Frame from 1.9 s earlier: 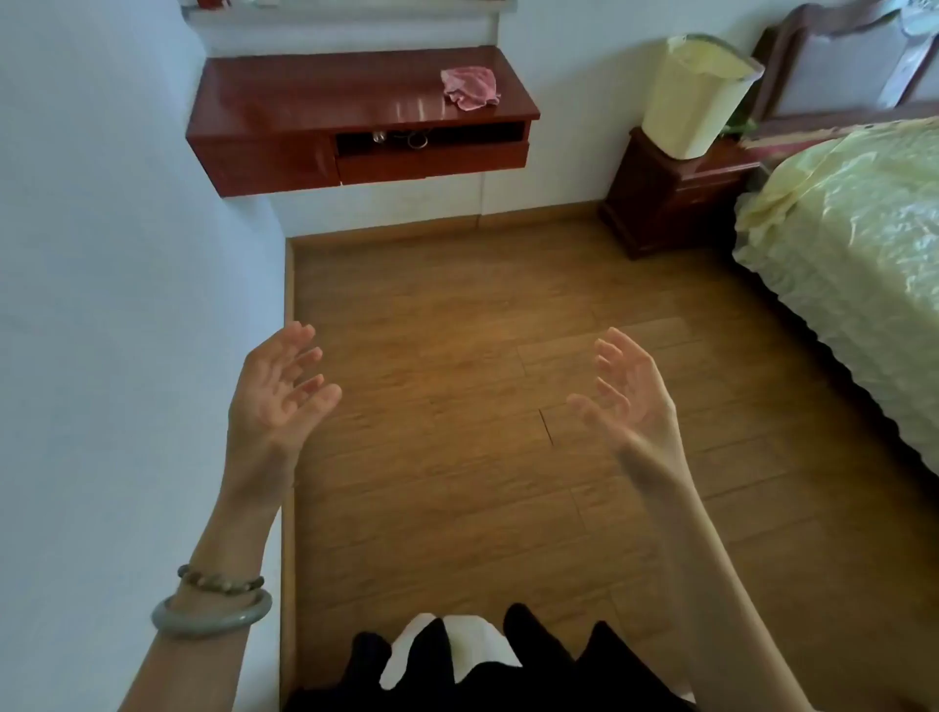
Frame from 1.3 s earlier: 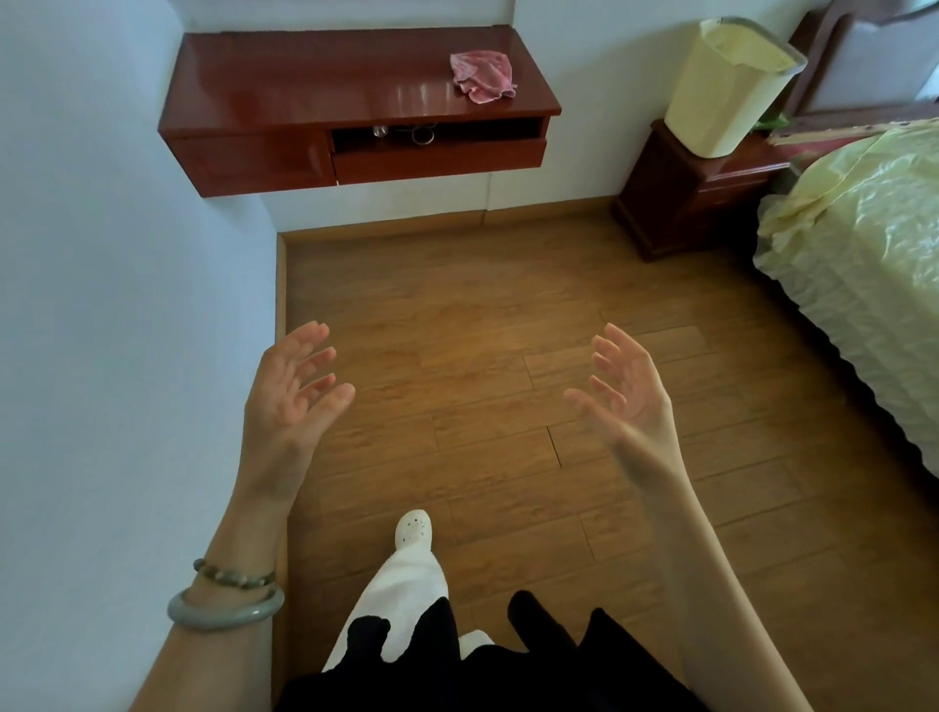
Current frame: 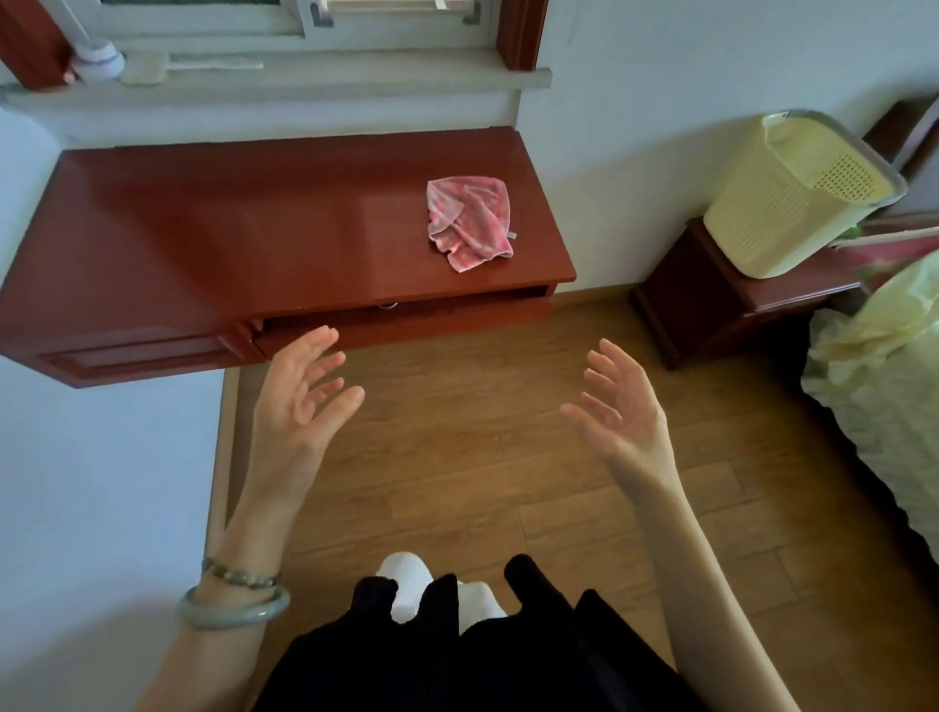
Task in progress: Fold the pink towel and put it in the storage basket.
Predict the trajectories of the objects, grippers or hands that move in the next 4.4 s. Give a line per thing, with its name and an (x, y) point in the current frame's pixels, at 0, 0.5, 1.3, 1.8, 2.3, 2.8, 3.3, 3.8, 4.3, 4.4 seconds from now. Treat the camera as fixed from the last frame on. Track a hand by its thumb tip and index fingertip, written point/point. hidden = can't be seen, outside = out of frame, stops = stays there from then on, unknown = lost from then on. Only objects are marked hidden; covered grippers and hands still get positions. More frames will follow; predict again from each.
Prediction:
pink towel: (469, 220) (469, 220) (469, 220) (469, 220) (474, 218) (471, 233) (470, 211) (456, 121) (458, 133) (465, 169)
left hand: (363, 388)/(338, 329) (405, 218)/(389, 172) (448, 134)/(427, 108) (461, 181)/(443, 167) (469, 200)/(455, 195) (462, 205)/(452, 204) (412, 170)/(414, 169) (377, 78)/(376, 74) (396, 147)/(401, 137) (414, 195)/(420, 185)
right hand: (558, 404)/(597, 340) (550, 246)/(583, 192) (552, 151)/(567, 113) (540, 149)/(531, 124) (504, 169)/(496, 168) (493, 185)/(489, 189) (508, 164)/(500, 157) (513, 68)/(502, 59) (526, 99)/(520, 96) (534, 141)/(530, 138)

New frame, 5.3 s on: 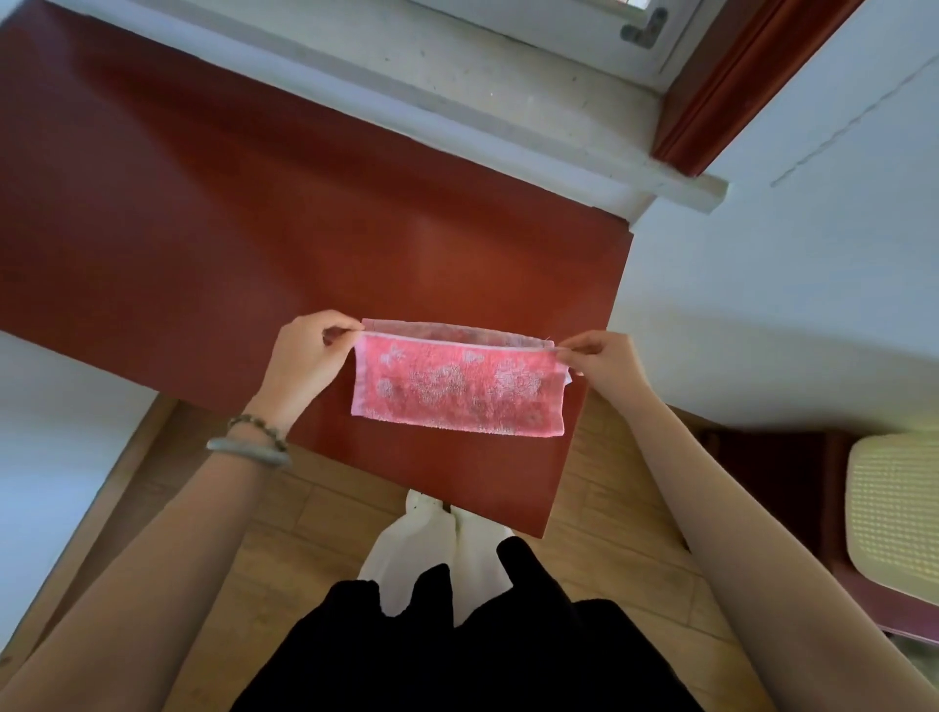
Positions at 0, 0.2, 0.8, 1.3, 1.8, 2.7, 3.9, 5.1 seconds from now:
pink towel: (459, 380) (460, 376) (471, 369) (456, 365) (439, 355) (408, 367) (410, 365) (417, 360)
left hand: (353, 333)/(365, 329) (361, 317)/(373, 315) (410, 325)/(406, 307) (550, 432)/(554, 412) (494, 411)/(486, 392) (352, 391)/(328, 358) (366, 399)/(364, 352) (375, 338)/(364, 338)
right hand: (558, 355)/(556, 350) (550, 341)/(548, 340) (556, 333)/(549, 328) (554, 338)/(550, 334) (510, 313)/(504, 311) (358, 305)/(366, 291) (428, 429)/(439, 372) (451, 346)/(454, 346)

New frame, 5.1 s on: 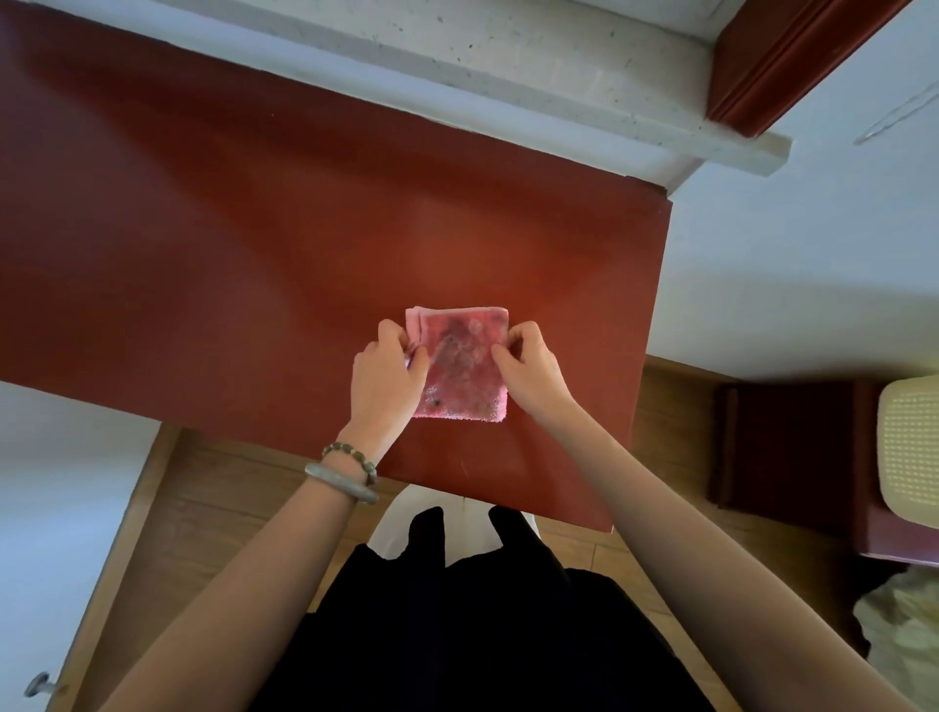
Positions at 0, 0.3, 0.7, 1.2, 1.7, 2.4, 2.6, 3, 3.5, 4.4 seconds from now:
pink towel: (459, 364) (495, 361) (668, 396) outside outside outside outside outside (915, 433) (897, 427)
left hand: (417, 348)/(406, 350) (457, 337)/(444, 323) (674, 371)/(687, 325) outside outside outside outside outside outside (937, 421)/outside
right hand: (500, 348)/(503, 348) (556, 351)/(561, 357) (768, 414)/(777, 428) outside outside outside outside outside outside outside

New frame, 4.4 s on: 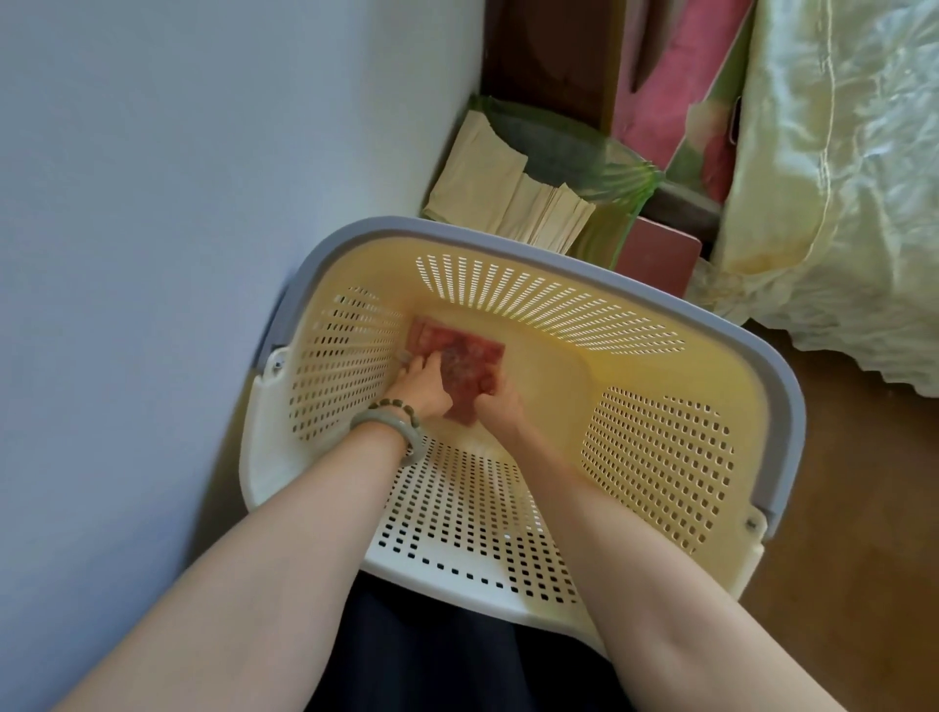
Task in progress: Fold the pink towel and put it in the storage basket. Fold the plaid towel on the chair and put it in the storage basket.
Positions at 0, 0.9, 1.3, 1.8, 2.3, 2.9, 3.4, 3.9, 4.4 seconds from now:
pink towel: (458, 367) (451, 386) (451, 386) hidden hidden hidden hidden hidden hidden
left hand: (440, 396)/(435, 348) outside unknown
right hand: (480, 406)/(478, 376) outside unknown

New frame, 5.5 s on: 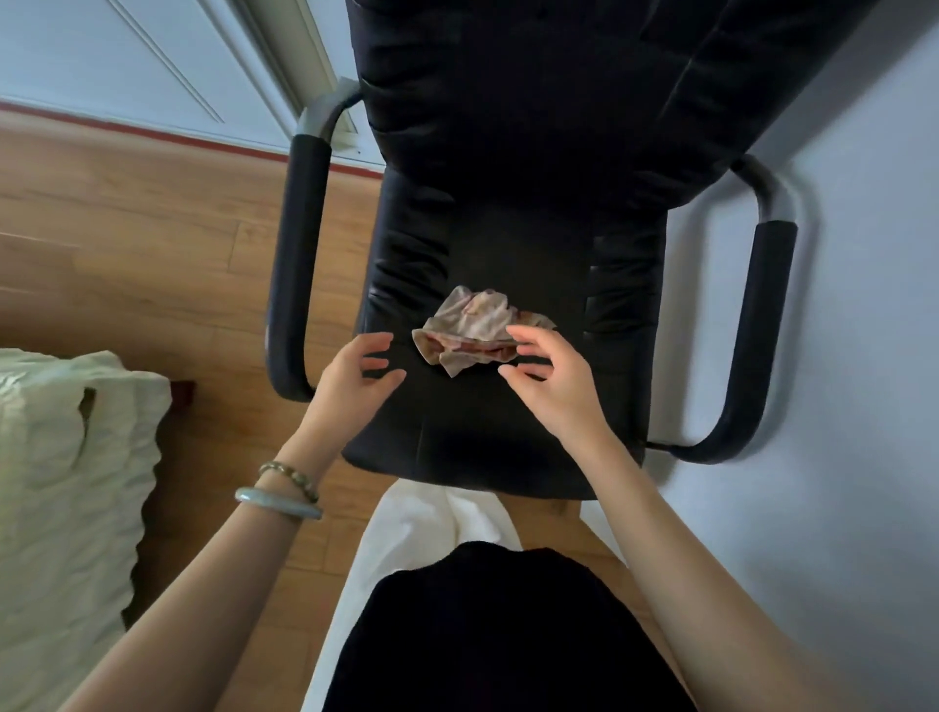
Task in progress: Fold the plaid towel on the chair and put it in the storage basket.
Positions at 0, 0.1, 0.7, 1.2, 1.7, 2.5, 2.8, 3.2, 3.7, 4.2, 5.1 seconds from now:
plaid towel: (474, 329) (474, 329) (471, 325) (479, 317) (489, 339) (537, 284) (594, 230) (588, 127) (623, 133) (478, 377) (468, 353)
left hand: (401, 371)/(391, 334) (405, 367)/(394, 330) (416, 347)/(408, 336) (444, 351)/(441, 339) (484, 369)/(480, 348) (413, 271)/(414, 258) (341, 115)/(360, 126) outside (324, 79)/(369, 65) (352, 454)/(371, 454) (396, 293)/(407, 290)
right hand: (500, 368)/(504, 328) (485, 365)/(487, 331) (462, 339)/(461, 315) (450, 352)/(448, 320) (511, 331)/(505, 322) (702, 127)/(703, 95) outside outside outside (620, 462)/(615, 460) (561, 326)/(561, 322)

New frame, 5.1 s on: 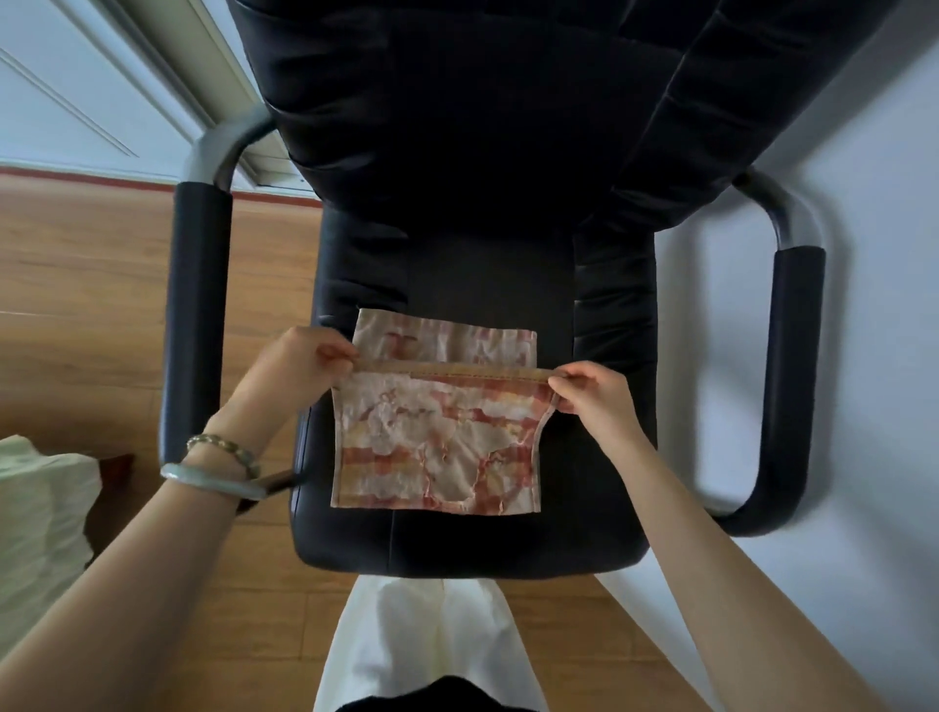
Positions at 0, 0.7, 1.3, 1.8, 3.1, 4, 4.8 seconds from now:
plaid towel: (440, 421) (438, 404) (439, 404) (445, 441) (457, 454) (452, 451) (442, 452)
left hand: (343, 363)/(357, 357) (372, 357)/(367, 323) (336, 528)/(342, 491) (322, 558)/(337, 542) (402, 448)/(402, 396) (529, 544)/(544, 497) (512, 492)/(514, 480)
right hand: (550, 381)/(549, 376) (541, 350)/(550, 333) (533, 523)/(530, 492) (556, 538)/(553, 533) (530, 434)/(536, 405) (564, 444)/(560, 428) (526, 423)/(538, 400)

